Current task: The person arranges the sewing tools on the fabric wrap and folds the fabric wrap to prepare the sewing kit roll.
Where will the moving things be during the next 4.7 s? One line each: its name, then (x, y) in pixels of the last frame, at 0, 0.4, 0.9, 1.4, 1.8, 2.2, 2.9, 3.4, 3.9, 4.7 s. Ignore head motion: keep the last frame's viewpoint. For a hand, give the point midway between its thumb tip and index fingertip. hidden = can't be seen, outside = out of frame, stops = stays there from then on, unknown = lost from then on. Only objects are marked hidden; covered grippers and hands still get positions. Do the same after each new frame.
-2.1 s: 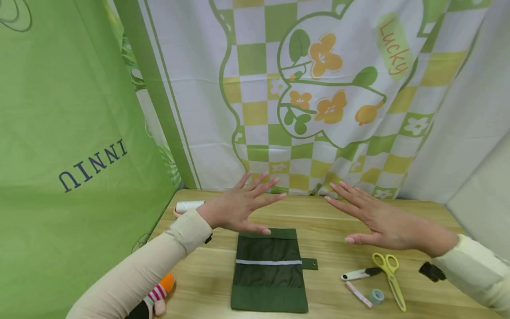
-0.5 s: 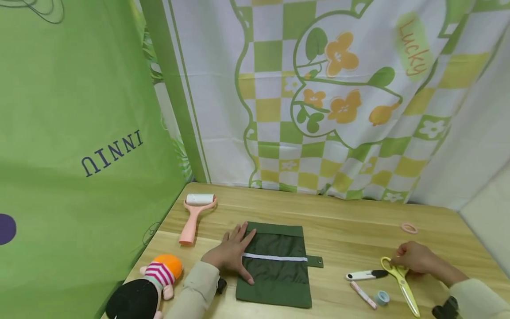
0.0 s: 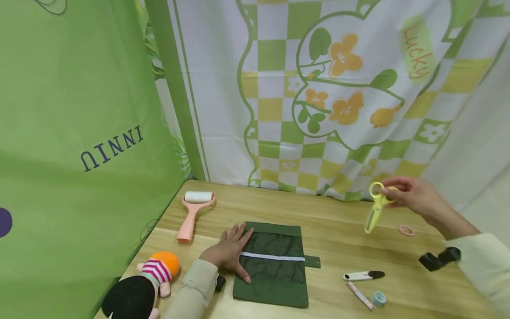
yellow scissors: (378, 204) (268, 208) (254, 228) (251, 238) (248, 250) stops
right hand: (378, 192) (273, 193) (258, 212) (256, 222) (257, 234) (257, 235) (253, 234) (253, 233) (258, 241) (257, 235)

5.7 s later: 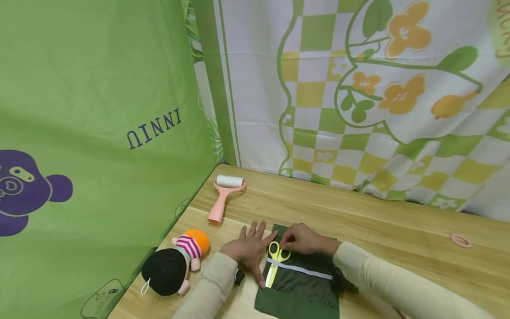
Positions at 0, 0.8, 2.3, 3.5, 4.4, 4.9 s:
yellow scissors: (275, 262) (301, 239) stops
light blue thread spool: hidden hidden (409, 272) hidden (313, 237) (315, 235)
left hand: (275, 255) (280, 249) (312, 240) (311, 242) unknown
right hand: (284, 246) (299, 229) (400, 267) (314, 233) stops

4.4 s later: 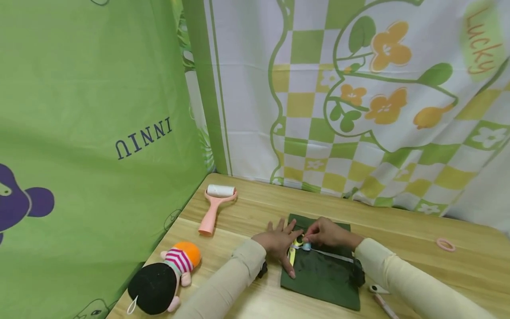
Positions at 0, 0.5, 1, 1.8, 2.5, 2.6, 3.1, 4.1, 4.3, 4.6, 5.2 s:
white and black thread snips: (378, 289) (378, 289) (378, 289) (378, 289) (378, 289) (378, 289) (393, 290) (318, 211) (314, 217) (318, 219) (318, 228)
right hand: (307, 240) (309, 239) (309, 247) (308, 242) (332, 235) (349, 241) (393, 288) (318, 207) (312, 212) (315, 215) (316, 224)

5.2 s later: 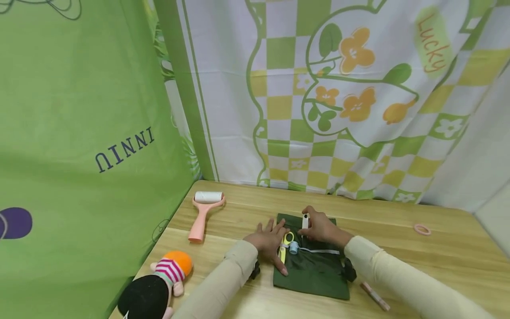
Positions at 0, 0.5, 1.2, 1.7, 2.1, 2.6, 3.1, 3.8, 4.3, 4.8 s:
white and black thread snips: (305, 225) (304, 248) (304, 255) stops
pink pen-shaped sewing tool: (375, 296) (375, 296) (375, 296) (375, 296) (371, 293) (360, 284) (317, 230) (314, 240) (315, 246) (315, 252)
right hand: (303, 221) (303, 235) (305, 236) (362, 255) (365, 292) (349, 278) (316, 223) (314, 231) (315, 239) (315, 240)

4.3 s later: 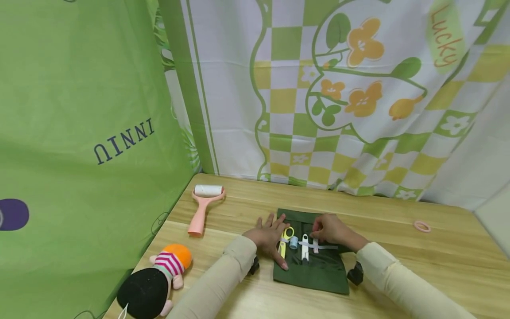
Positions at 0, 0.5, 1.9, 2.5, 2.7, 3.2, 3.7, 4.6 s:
dark green fabric tool wrap: (310, 249) (310, 249) (318, 251) (316, 250) (317, 251) stops
right hand: (316, 234) (315, 236) (354, 233) (357, 287) (356, 288) (361, 285) (370, 273) (361, 275)

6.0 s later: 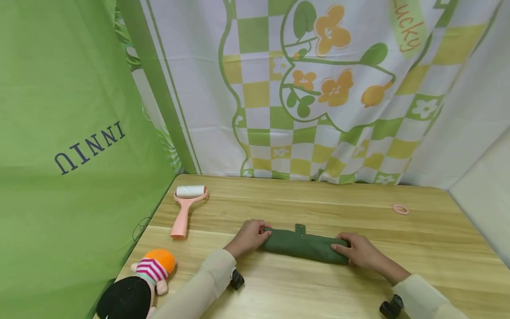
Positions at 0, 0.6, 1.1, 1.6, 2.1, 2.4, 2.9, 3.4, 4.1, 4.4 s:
left hand: (276, 230) (274, 231) (270, 231) (272, 232) (268, 233) (272, 234) (297, 248) stops
right hand: (334, 246) (333, 246) (336, 247) (339, 249) (337, 245) (334, 248) (309, 229) (303, 234) (302, 235) (302, 238)

